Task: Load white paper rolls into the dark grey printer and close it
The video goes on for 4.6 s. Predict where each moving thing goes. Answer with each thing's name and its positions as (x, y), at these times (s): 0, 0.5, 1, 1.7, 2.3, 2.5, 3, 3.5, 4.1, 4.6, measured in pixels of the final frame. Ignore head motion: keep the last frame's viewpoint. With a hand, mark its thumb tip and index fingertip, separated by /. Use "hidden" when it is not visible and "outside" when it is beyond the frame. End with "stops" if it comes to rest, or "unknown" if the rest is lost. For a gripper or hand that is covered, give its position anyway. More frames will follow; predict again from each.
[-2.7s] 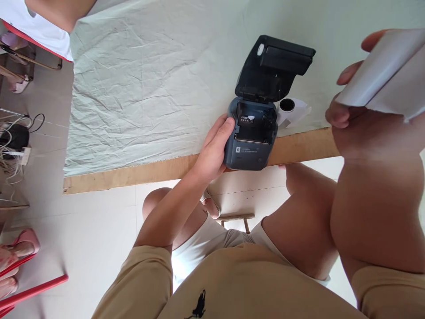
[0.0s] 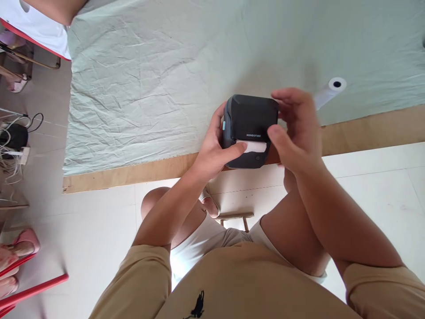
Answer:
thin white paper roll with wide black core: hidden hidden hidden (253, 128) (302, 103) (284, 103) stops
thick white paper roll with narrow core: (328, 93) (328, 93) (328, 93) (328, 93) (328, 93) (328, 93) (320, 97) (329, 92) (248, 130) (252, 131)
left hand: (252, 138)/(236, 108) (233, 113)/(240, 117) (221, 105)/(232, 124) (242, 113)/(244, 124) (237, 114)/(241, 120) (233, 112)/(241, 118) (232, 111)/(242, 118) (237, 113)/(242, 117) (246, 118)/(243, 119) (254, 139)/(236, 104)
right hand: (269, 133)/(273, 97) (253, 134)/(259, 97) (253, 141)/(265, 102) (254, 134)/(247, 121) (273, 112)/(287, 106) (272, 121)/(280, 95) (298, 114)/(314, 80) (299, 119)/(341, 77) (254, 136)/(250, 146) (297, 115)/(305, 86)

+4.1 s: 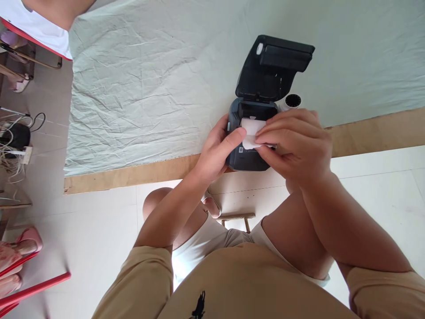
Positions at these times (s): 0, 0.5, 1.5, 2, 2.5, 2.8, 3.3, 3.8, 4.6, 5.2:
thin white paper roll with wide black core: (290, 104) (290, 104) (290, 104) (290, 104) (290, 104) (290, 104) (290, 104) (289, 115) (255, 131) hidden
thick white paper roll with narrow core: (255, 132) (259, 133) (260, 133) (260, 133) (261, 131) (380, 86) (330, 95) (335, 94) stops
left hand: (251, 119)/(247, 120) (258, 140)/(240, 104) (227, 107)/(241, 118) (224, 102)/(240, 122) (245, 113)/(248, 124) (242, 111)/(245, 122) (236, 110)/(245, 119) (237, 111)/(245, 120) (247, 120)/(242, 111) (260, 142)/(236, 104)
right hand: (259, 138)/(255, 148) (305, 116)/(314, 85) (257, 138)/(291, 143) (278, 123)/(304, 131) (258, 136)/(252, 125) (362, 81)/(335, 80) (299, 111)/(318, 79) (276, 126)/(273, 101) (256, 143)/(251, 146) (295, 122)/(296, 91)

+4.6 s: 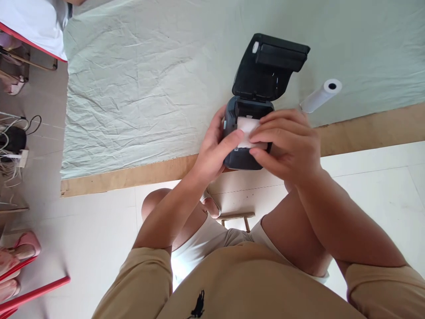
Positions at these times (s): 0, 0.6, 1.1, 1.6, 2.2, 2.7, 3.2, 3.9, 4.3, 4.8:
thin white paper roll with wide black core: (251, 130) hidden hidden hidden (254, 124) (319, 101) (289, 106) stops
thick white paper roll with narrow core: (322, 95) (322, 95) (322, 95) (322, 95) (322, 95) (322, 95) (322, 95) (317, 99) (295, 111) (251, 127)
left hand: (243, 119)/(239, 110) (257, 141)/(233, 103) (240, 118)/(241, 115) (221, 107)/(236, 128) (233, 111)/(242, 124) (227, 109)/(241, 125) (227, 106)/(238, 127) (228, 108)/(237, 127) (234, 110)/(241, 123) (247, 129)/(240, 111)
right hand: (253, 142)/(248, 145) (291, 120)/(292, 90) (252, 136)/(260, 99) (253, 145)/(262, 100) (266, 111)/(261, 112) (298, 101)/(292, 97) (268, 117)/(278, 102) (295, 112)/(309, 80) (292, 116)/(306, 95) (252, 144)/(251, 149)

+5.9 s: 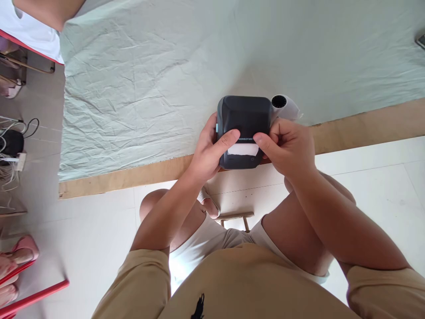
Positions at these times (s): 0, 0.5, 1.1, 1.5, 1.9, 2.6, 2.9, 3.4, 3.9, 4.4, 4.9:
thin white paper roll with wide black core: (280, 106) (280, 106) (280, 106) (280, 106) (280, 106) (278, 112) (283, 109) (249, 120) (248, 127) hidden hidden
thick white paper roll with narrow core: hidden hidden (247, 125) (349, 81) (329, 93) (318, 90) stops
left hand: (236, 119)/(237, 118) (210, 105)/(231, 122) (228, 113)/(237, 122) (226, 112)/(236, 120) (226, 113)/(235, 120) (227, 111)/(235, 122) (227, 110)/(235, 121) (233, 114)/(237, 117) (248, 136)/(236, 113) (241, 130)/(232, 114) (220, 106)/(237, 119)
right hand: (247, 135)/(278, 149) (247, 146)/(278, 142) (251, 127)/(249, 116) (333, 77)/(305, 79) (300, 101)/(315, 87) (263, 120)/(279, 84) (266, 124)/(283, 84) (257, 118)/(246, 125) (274, 115)/(288, 61) (253, 134)/(257, 94) (254, 133)/(258, 95)

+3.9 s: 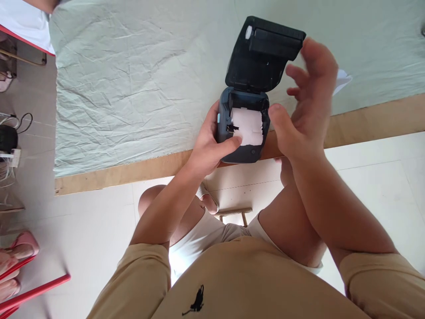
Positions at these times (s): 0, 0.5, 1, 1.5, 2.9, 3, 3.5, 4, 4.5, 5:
thin white paper roll with wide black core: (247, 121) hidden hidden hidden (303, 97) (299, 99) (279, 99) stops
thick white paper roll with narrow core: (341, 82) (341, 82) (341, 82) (341, 82) (341, 82) (341, 82) (341, 82) (311, 91) (307, 92) hidden
left hand: (247, 131)/(234, 107) (240, 125)/(231, 108) (218, 100)/(236, 114) (217, 103)/(223, 126) (229, 104)/(233, 114) (230, 106)/(233, 114) (229, 107)/(233, 114) (226, 107)/(232, 112) (226, 103)/(233, 113) (226, 107)/(234, 111)
right hand: (274, 109)/(289, 51) (252, 129)/(256, 88) (253, 129)/(257, 89) (250, 138)/(262, 93) (274, 100)/(284, 101) (267, 106)/(279, 104) (306, 99)/(330, 58) (292, 112)/(302, 79) (292, 112)/(301, 70) (293, 116)/(319, 55)

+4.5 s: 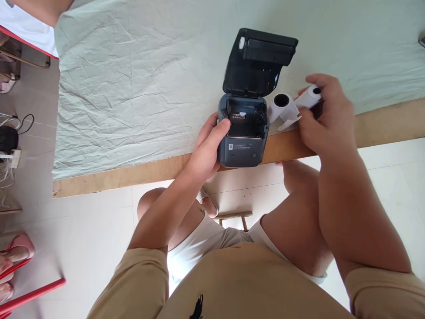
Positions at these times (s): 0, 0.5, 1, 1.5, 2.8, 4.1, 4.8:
thick white paper roll with narrow core: (308, 98) hidden (242, 127) (244, 127) hidden (338, 91) (324, 89)
left hand: (228, 108)/(234, 117) (228, 112)/(236, 115) (233, 117)/(234, 111) (245, 138)/(223, 100) (215, 106)/(230, 122) (220, 108)/(236, 124) (223, 110)/(235, 125)
right hand: (292, 117)/(302, 76) (294, 122)/(321, 63) (254, 133)/(245, 138) (288, 114)/(296, 71) (250, 138)/(274, 131) (300, 101)/(308, 85) (264, 118)/(270, 94)

